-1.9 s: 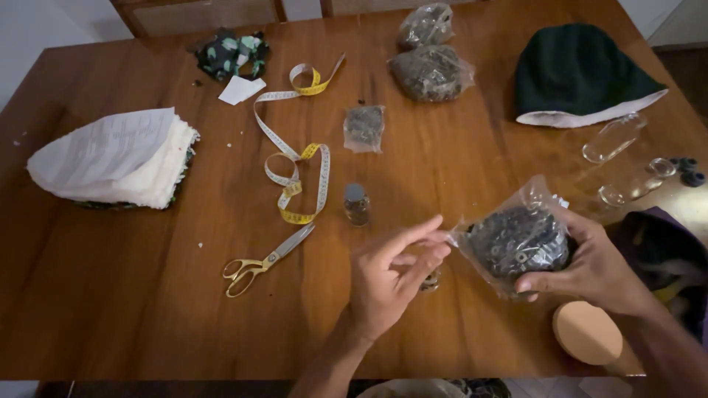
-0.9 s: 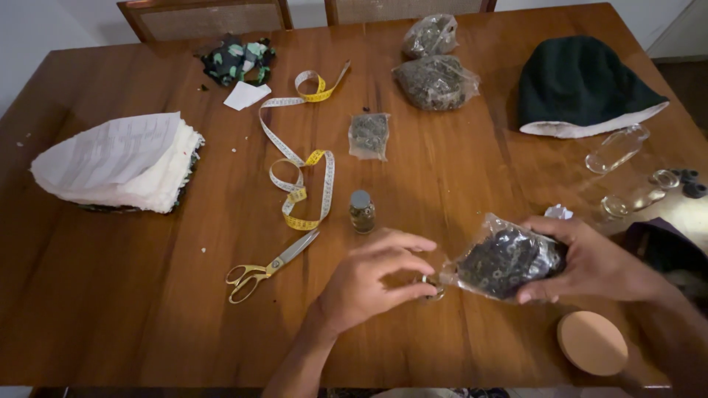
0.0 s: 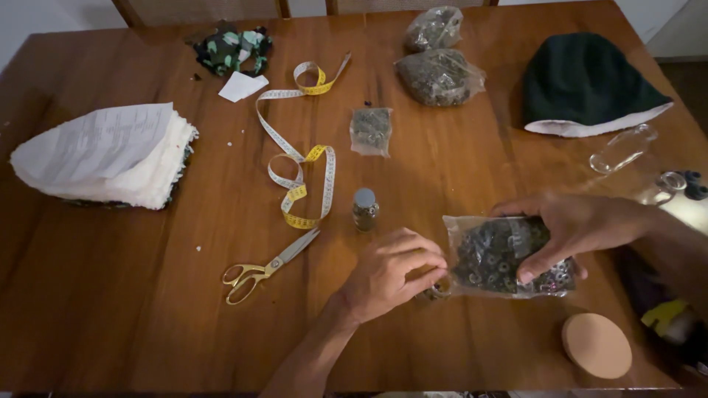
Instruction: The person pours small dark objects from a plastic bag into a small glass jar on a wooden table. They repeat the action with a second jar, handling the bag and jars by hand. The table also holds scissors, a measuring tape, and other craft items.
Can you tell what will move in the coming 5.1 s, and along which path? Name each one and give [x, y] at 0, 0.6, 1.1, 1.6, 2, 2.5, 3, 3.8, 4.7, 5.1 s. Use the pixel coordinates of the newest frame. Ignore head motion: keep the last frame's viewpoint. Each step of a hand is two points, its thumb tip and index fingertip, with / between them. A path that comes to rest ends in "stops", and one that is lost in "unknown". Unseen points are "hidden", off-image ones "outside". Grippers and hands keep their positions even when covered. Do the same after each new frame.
clear plastic bag of dark metal eyelets: [510, 256] [506, 252] [501, 249] [503, 249] [501, 249] [498, 249] [502, 247] stops
right hand: [517, 279]/[482, 230] [509, 275]/[481, 226] [503, 271]/[478, 225] [509, 271]/[480, 218] [505, 270]/[474, 223] [507, 267]/[478, 223] [499, 272]/[474, 219] [508, 269]/[476, 221] [498, 268]/[474, 217] [510, 267]/[481, 220]

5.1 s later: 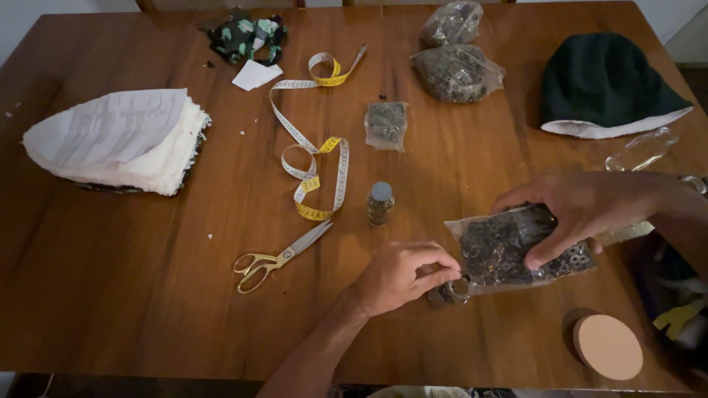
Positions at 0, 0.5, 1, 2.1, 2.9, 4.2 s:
left hand: [458, 277]/[455, 269] [460, 310]/[466, 285] [458, 301]/[461, 279] [457, 300]/[457, 279] [457, 295]/[459, 275] [459, 296]/[462, 273]

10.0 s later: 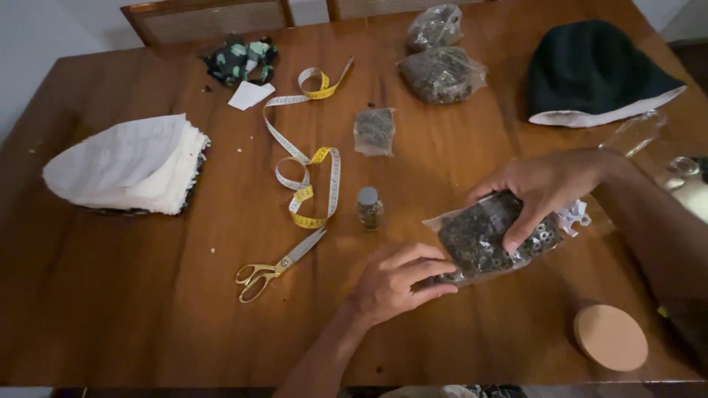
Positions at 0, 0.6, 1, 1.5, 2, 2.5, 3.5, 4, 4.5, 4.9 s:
clear plastic bag of dark metal eyelets: [494, 237] [495, 234] [489, 231] [496, 228] [501, 228] [506, 219] [506, 218] [504, 224] stops
left hand: [454, 290]/[453, 266] [457, 288]/[458, 265] [455, 287]/[448, 269] [456, 291]/[452, 269] [452, 286]/[454, 265] [402, 342]/[401, 327] [410, 316]/[409, 308] [455, 274]/[452, 267] [462, 285]/[463, 264] [460, 284]/[459, 264]
right hand: [507, 255]/[467, 222] [507, 257]/[462, 223] [509, 250]/[461, 222] [512, 244]/[468, 220] [510, 251]/[473, 215] [524, 235]/[484, 206] [513, 240]/[477, 205] [517, 247]/[482, 210] stops

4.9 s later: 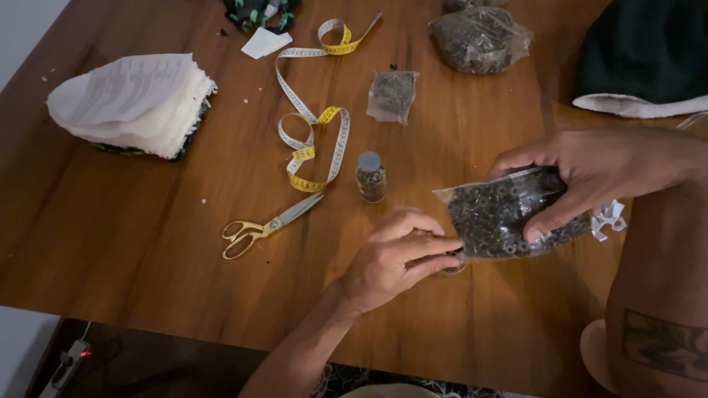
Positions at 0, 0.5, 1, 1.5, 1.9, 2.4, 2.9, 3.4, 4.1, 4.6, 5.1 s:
clear plastic bag of dark metal eyelets: [512, 214] [519, 215] [520, 212] [518, 211] [519, 209] [520, 204] [518, 208] [513, 207] [521, 205] [521, 205] [524, 199]
left hand: [454, 270]/[456, 248] [456, 268]/[459, 248] [456, 264]/[458, 247] [455, 263]/[457, 244] [458, 264]/[463, 240] [458, 261]/[462, 238] [458, 259]/[459, 239] [458, 258]/[460, 234] [460, 262]/[460, 237] [458, 259]/[459, 238] [454, 256]/[462, 228]
right hand: [521, 240]/[489, 198] [525, 242]/[491, 200] [526, 236]/[500, 192] [522, 240]/[491, 193] [530, 234]/[495, 192] [521, 228]/[493, 177] [524, 235]/[483, 191] [526, 234]/[481, 193] [528, 232]/[487, 191] [525, 236]/[491, 192] [542, 219]/[488, 186]

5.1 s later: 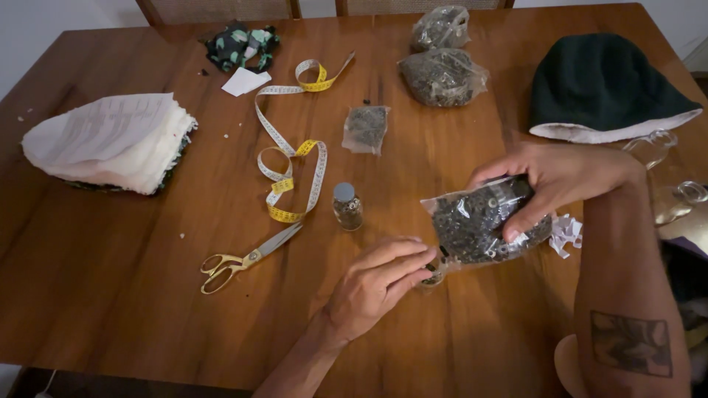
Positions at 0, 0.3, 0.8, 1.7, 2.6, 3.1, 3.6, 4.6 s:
left hand: [430, 279]/[434, 251] [439, 290]/[436, 250] [444, 295]/[438, 253] [432, 261]/[428, 245] stops
right hand: [505, 239]/[456, 211] [496, 243]/[455, 215] [496, 248]/[455, 220] [501, 249]/[460, 222] [489, 252]/[456, 215] [490, 253]/[461, 216] [497, 249]/[462, 224] [497, 241]/[466, 220]

